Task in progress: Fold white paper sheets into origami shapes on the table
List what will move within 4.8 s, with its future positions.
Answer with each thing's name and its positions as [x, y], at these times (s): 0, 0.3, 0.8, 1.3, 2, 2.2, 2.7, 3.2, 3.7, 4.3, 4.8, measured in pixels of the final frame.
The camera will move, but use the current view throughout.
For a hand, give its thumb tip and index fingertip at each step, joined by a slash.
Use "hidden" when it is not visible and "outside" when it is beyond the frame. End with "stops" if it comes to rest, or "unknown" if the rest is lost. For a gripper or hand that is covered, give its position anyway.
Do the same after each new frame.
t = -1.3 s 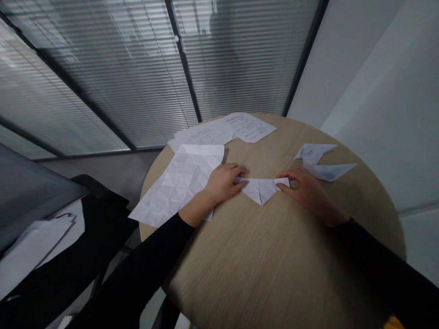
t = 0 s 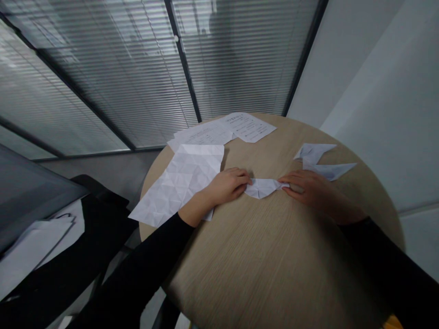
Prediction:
right hand: [283, 188]/[277, 184] [282, 188]/[279, 189] [286, 188]/[278, 186] [285, 185]/[279, 185] [285, 183]/[278, 184] [285, 182]/[280, 183] [286, 181]/[282, 183] [287, 178]/[285, 179] [286, 179]/[282, 178] [293, 180]/[284, 174] [286, 180]/[279, 181]

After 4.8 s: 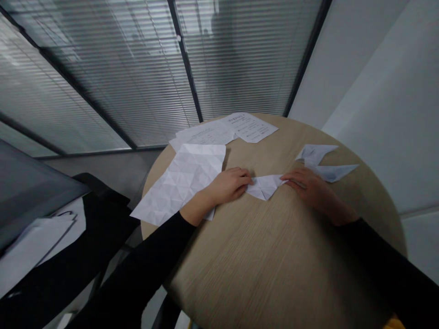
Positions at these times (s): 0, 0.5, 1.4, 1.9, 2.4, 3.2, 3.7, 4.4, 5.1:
left hand: [246, 187]/[253, 187] [246, 188]/[252, 189] [245, 194]/[252, 189] [239, 190]/[244, 183] [241, 182]/[240, 185] [242, 178]/[238, 178] [254, 189]/[243, 181] [250, 182]/[246, 182] [244, 174]/[245, 177]

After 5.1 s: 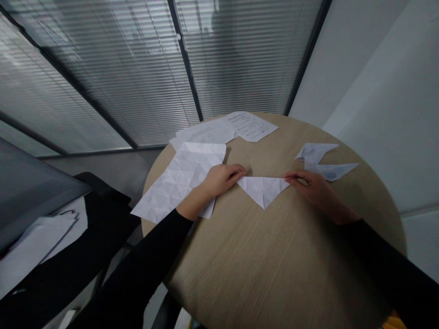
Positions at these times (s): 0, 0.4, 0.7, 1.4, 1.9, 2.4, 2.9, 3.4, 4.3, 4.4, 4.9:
white origami paper: [264, 190] [263, 190] [267, 191] [261, 194] [258, 193] [268, 169] [252, 172] [263, 184] stops
left hand: [244, 173]/[245, 176] [247, 178]/[244, 179] [252, 188]/[242, 187] [250, 180]/[239, 184] [249, 176]/[232, 180] [240, 160]/[230, 165] [252, 168]/[244, 176] [259, 180]/[251, 187] [262, 184]/[248, 189] [260, 182]/[247, 188] [249, 178]/[243, 182]
right hand: [285, 178]/[282, 179] [285, 180]/[278, 180] [287, 179]/[281, 179] [282, 187]/[277, 186] [281, 187]/[276, 186] [293, 173]/[288, 166] [277, 195]/[265, 195] [265, 192]/[263, 179] [274, 181]/[277, 185] [274, 180]/[278, 185] [282, 179]/[282, 178]

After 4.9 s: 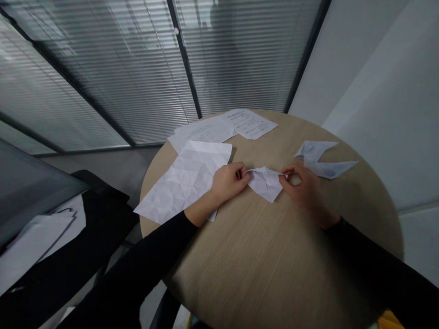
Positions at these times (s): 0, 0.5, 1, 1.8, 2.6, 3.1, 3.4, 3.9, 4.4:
left hand: [248, 176]/[242, 179] [247, 184]/[250, 181] [255, 194]/[260, 186] [261, 198]/[252, 192] [257, 190]/[256, 188] [258, 193]/[256, 187] [258, 196]/[257, 187] [257, 193]/[258, 188] [261, 203]/[259, 191]
right hand: [281, 176]/[282, 176] [282, 183]/[273, 179] [276, 187]/[268, 186] [267, 192]/[265, 191] [276, 187]/[269, 188] [271, 192]/[266, 192] [268, 201]/[264, 191] [269, 197]/[267, 192] [275, 192]/[266, 192]

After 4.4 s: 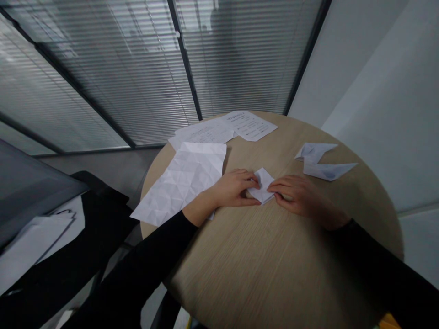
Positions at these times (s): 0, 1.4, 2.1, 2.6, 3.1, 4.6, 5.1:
left hand: [261, 205]/[259, 192] [254, 183]/[256, 178] [252, 183]/[254, 176] [249, 185]/[254, 184] [253, 186]/[259, 185] [252, 183]/[257, 181] [254, 186]/[258, 181]
right hand: [275, 194]/[266, 194] [275, 186]/[268, 174] [275, 191]/[259, 187] [281, 189]/[266, 190] [284, 189]/[270, 191] [275, 186]/[271, 180] [275, 185]/[269, 182]

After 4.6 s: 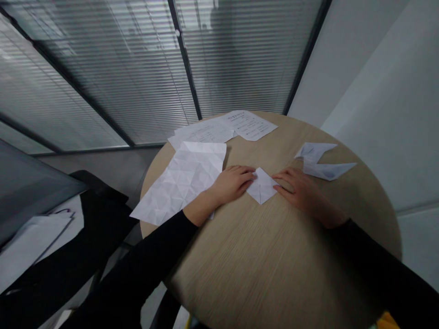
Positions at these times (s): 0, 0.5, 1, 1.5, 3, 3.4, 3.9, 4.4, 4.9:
white origami paper: [261, 186] [262, 186] [262, 186] [262, 186] [265, 177] [266, 179] [272, 179] [269, 185] [261, 184]
left hand: [252, 183]/[257, 180] [254, 186]/[257, 181] [259, 195]/[258, 180] [259, 196]/[257, 181] [258, 183]/[258, 182] [261, 187]/[260, 181] [256, 181]/[255, 180] [252, 180]/[245, 184] [247, 184]/[243, 183]
right hand: [275, 185]/[271, 180] [274, 185]/[269, 182] [274, 184]/[270, 184] [276, 181]/[273, 182] [277, 179]/[273, 179] [275, 184]/[271, 185] [281, 177]/[284, 177] [280, 176]/[279, 170] [274, 185]/[264, 182]

